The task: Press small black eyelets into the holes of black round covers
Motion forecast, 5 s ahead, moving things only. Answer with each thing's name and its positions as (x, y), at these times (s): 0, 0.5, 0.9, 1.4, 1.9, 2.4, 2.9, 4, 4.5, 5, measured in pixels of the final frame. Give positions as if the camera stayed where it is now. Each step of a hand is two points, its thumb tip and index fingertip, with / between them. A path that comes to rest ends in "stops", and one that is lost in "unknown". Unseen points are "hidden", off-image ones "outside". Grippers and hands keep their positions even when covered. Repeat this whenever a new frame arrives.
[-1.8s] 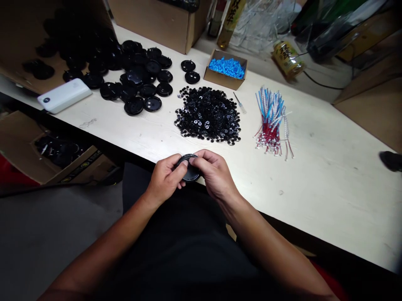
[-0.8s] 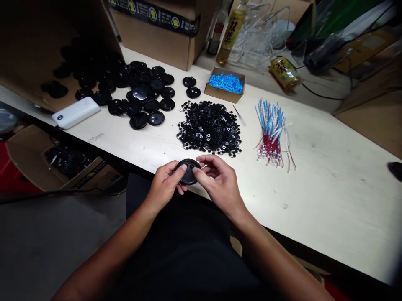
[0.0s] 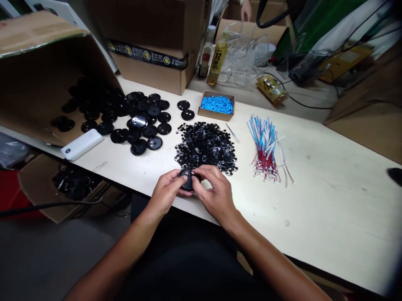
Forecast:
black round cover: (187, 180) (181, 176) (176, 175) (175, 175) (174, 176) (174, 176) (174, 176) (185, 172) (185, 164) (189, 174)
small black eyelet: hidden hidden hidden hidden hidden hidden hidden hidden (219, 146) (214, 162)
left hand: (191, 175)/(193, 175) (182, 172)/(183, 173) (176, 170)/(179, 172) (175, 170)/(177, 174) (174, 172)/(177, 174) (174, 173)/(177, 174) (175, 173)/(177, 174) (188, 167)/(187, 169) (186, 161)/(186, 161) (190, 170)/(190, 170)
right hand: (196, 177)/(192, 172) (208, 156)/(207, 158) (198, 136)/(196, 132) (189, 138)/(185, 136) (193, 132)/(192, 130) (198, 142)/(204, 145) (206, 145)/(210, 146) (207, 152)/(206, 149) (218, 145)/(219, 146) (215, 159)/(215, 160)

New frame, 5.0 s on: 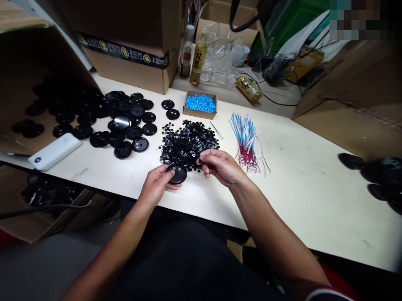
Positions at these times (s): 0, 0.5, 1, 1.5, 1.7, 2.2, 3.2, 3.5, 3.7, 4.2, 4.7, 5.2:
black round cover: (177, 174) (179, 178) (181, 181) (184, 183) (183, 182) (179, 183) (183, 185) (185, 185) (183, 184) stops
small black eyelet: (200, 161) (194, 170) (196, 176) (199, 175) (200, 177) (219, 184) (205, 183) (195, 181) (190, 184) hidden hidden hidden
left hand: (178, 170)/(178, 170) (181, 174)/(178, 172) (182, 178)/(181, 175) (186, 180)/(184, 177) (185, 179)/(183, 177) (181, 180)/(179, 178) (185, 182)/(183, 180) (187, 182)/(185, 181) (185, 182)/(182, 180) (186, 182)/(183, 181) (187, 183)/(183, 182) (184, 180)/(183, 181)
right hand: (200, 158)/(201, 158) (195, 172)/(194, 168) (197, 178)/(195, 173) (200, 176)/(200, 175) (203, 177)/(199, 176) (224, 187)/(217, 184) (207, 185)/(207, 184) (194, 184)/(194, 178) (191, 184)/(191, 180) (189, 180)/(185, 177) (187, 181)/(184, 179) (186, 181)/(181, 179)

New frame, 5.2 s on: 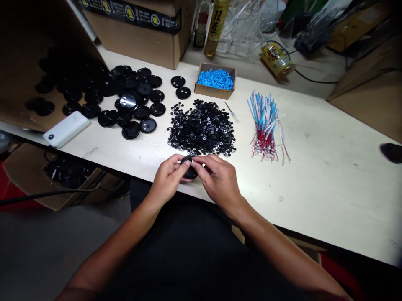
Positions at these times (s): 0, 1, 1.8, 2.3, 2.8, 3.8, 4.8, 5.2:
black round cover: (190, 167) (191, 168) (194, 173) (193, 174) (194, 175) (196, 177) (196, 181) (197, 181)
left hand: (193, 161)/(192, 163) (193, 162)/(191, 165) (196, 167)/(192, 171) (194, 169)/(191, 172) (194, 169)/(191, 173) (196, 170)/(191, 174) (194, 173)/(189, 178) (196, 174)/(189, 179)
right hand: (196, 163)/(190, 161) (194, 164)/(194, 160) (195, 166)/(195, 168) (194, 166)/(196, 168) (195, 166)/(194, 168) (196, 170)/(196, 171) (196, 173)/(196, 174) (197, 172)/(197, 175)

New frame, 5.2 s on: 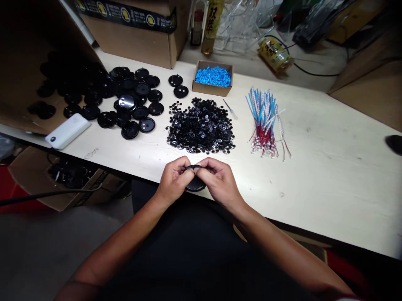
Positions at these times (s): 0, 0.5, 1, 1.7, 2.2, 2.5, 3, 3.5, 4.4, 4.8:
black round cover: (195, 178) (194, 180) (197, 175) (199, 177) (202, 181) (203, 184) (205, 191) (209, 201) (217, 220) (220, 224)
left hand: (194, 171)/(188, 176) (193, 171)/(188, 177) (195, 167)/(191, 174) (198, 174)/(195, 180) (202, 178)/(198, 183) (203, 181)/(199, 186) (205, 187)/(201, 193) (208, 196)/(204, 201) (215, 217)/(211, 220) (218, 221)/(214, 224)
right hand: (195, 169)/(195, 172) (195, 170)/(197, 174) (197, 166)/(198, 169) (199, 169)/(201, 171) (202, 173)/(204, 176) (204, 177)/(206, 180) (205, 184)/(209, 188) (215, 196)/(211, 195) (219, 215)/(221, 215) (222, 218)/(224, 220)

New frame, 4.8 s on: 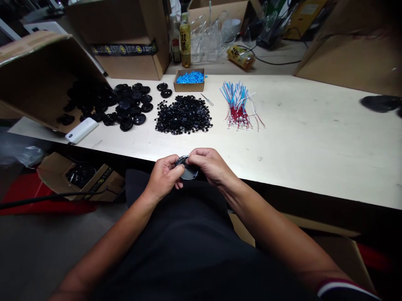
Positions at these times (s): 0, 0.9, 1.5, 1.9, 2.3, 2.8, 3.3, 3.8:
black round cover: (187, 168) (181, 162) (178, 158) (176, 156) (173, 153) (172, 152) (173, 146) (169, 145)
left hand: (186, 166)/(183, 171) (181, 159)/(180, 163) (178, 152)/(178, 160) (176, 149)/(177, 158) (172, 149)/(174, 154) (172, 149)/(173, 153) (172, 141)/(174, 148) (169, 137)/(173, 145)
right hand: (187, 160)/(190, 164) (182, 156)/(186, 160) (178, 153)/(183, 157) (175, 151)/(181, 156) (172, 148)/(178, 152) (171, 148)/(174, 148) (173, 141)/(176, 143) (170, 140)/(173, 142)

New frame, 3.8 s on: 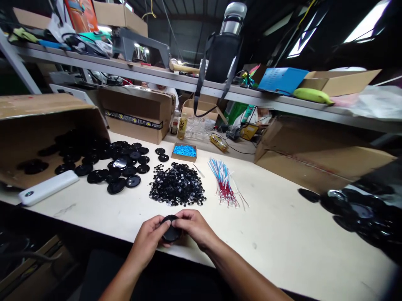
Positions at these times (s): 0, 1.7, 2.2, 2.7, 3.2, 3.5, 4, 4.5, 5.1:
black round cover: (171, 228) (161, 234) (146, 259) (147, 253) stops
thin metal pick tool: (199, 170) hidden (185, 201) (158, 240) (155, 245) stops
left hand: (172, 220)/(173, 227) (165, 225)/(163, 232) (149, 247)/(149, 255) (146, 245)/(148, 250) stops

